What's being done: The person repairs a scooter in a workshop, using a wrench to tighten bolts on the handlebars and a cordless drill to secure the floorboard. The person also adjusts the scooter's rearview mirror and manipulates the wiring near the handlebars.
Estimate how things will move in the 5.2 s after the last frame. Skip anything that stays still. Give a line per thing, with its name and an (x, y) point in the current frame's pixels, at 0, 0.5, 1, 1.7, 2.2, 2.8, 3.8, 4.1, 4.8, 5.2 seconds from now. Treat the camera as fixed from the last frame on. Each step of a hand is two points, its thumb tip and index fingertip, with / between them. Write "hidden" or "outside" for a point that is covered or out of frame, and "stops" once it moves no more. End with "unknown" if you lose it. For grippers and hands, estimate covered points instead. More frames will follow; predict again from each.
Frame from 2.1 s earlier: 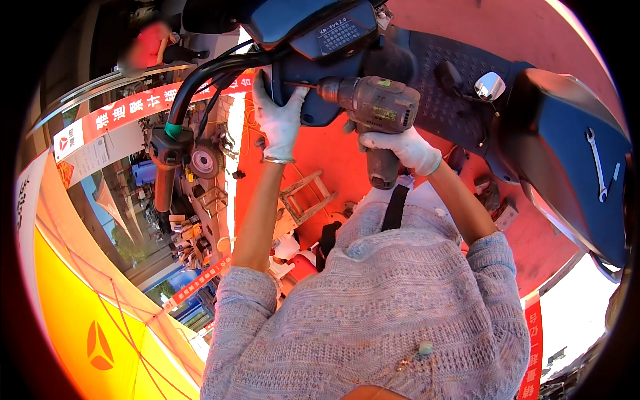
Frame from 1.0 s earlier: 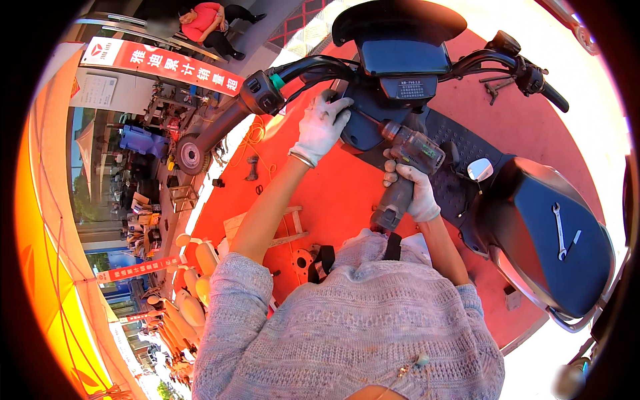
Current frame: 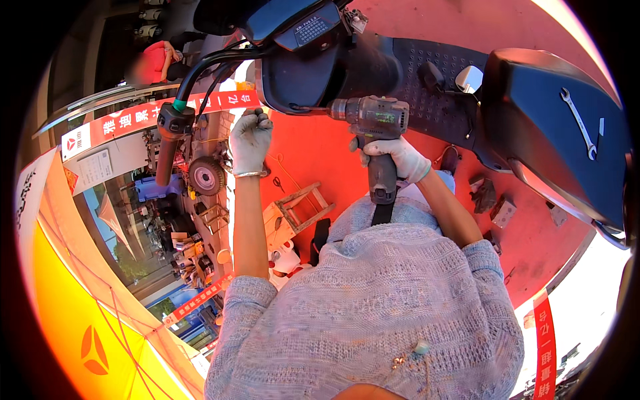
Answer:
grey cordless drill: (379, 120) (371, 122) (368, 124) (375, 118) (377, 117) (414, 166) (393, 145) (401, 143) (377, 117) (370, 119)
left hand: (255, 117)/(251, 111) (260, 84)/(257, 97) (264, 84)/(260, 97) (266, 82)/(260, 98) (264, 116)/(282, 125) (329, 127)/(340, 136) (347, 131)/(352, 130) (351, 131)/(355, 124) (341, 121)/(335, 107) (337, 122)/(334, 108)
right hand: (371, 146)/(354, 130) (361, 148)/(348, 130) (360, 150)/(352, 130) (362, 146)/(353, 132) (367, 145)/(355, 132) (405, 188)/(393, 173) (382, 157)/(378, 148) (391, 156)/(389, 144) (373, 131)/(365, 121) (368, 133)/(362, 122)

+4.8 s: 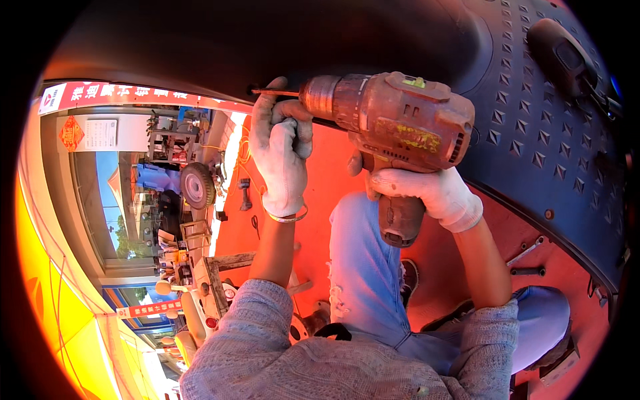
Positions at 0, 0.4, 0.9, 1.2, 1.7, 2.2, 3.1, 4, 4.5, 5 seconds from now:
grey cordless drill: (405, 125) (378, 123) (347, 110) (360, 89) (377, 100) (414, 125) (467, 201) (468, 187) (478, 184) (479, 187)
left hand: (287, 124)/(283, 84) (279, 126)/(283, 88) (248, 112)/(243, 101) (248, 114)/(240, 107) (251, 116)/(245, 104) (238, 116)/(287, 106) (368, 155)/(374, 133) (348, 142)/(355, 133) (349, 138)/(356, 132) (348, 141)/(363, 138)
right hand: (381, 175)/(363, 134) (355, 177)/(344, 132) (376, 148)/(364, 123) (367, 146)/(357, 118) (365, 171)/(357, 130) (387, 190)/(372, 139) (439, 231)/(427, 208) (448, 223)/(445, 182) (451, 221)/(446, 195) (459, 223)/(449, 195)

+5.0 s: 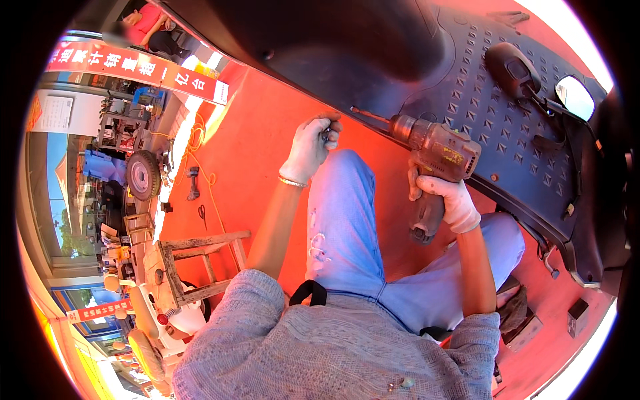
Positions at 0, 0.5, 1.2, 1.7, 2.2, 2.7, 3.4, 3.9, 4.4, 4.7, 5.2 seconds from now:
grey cordless drill: (440, 155) (464, 199) (524, 177) (524, 153) (515, 144) (510, 150) outside outside outside (166, 352) (124, 253)
left hand: (325, 119)/(337, 118) (361, 123)/(379, 141) (328, 100)/(337, 92) (282, 78)/(285, 85) (274, 75)/(273, 89) (280, 91)/(283, 96) (294, 313)/(316, 304) (189, 311)/(193, 305) (170, 282)/(174, 278) stops
right hand: (425, 182)/(415, 162) (447, 228)/(436, 197) (539, 167)/(519, 141) (512, 160)/(508, 138) (493, 148)/(490, 135) (487, 156)/(481, 141) outside outside outside (160, 368)/(173, 358) (120, 275)/(134, 266)

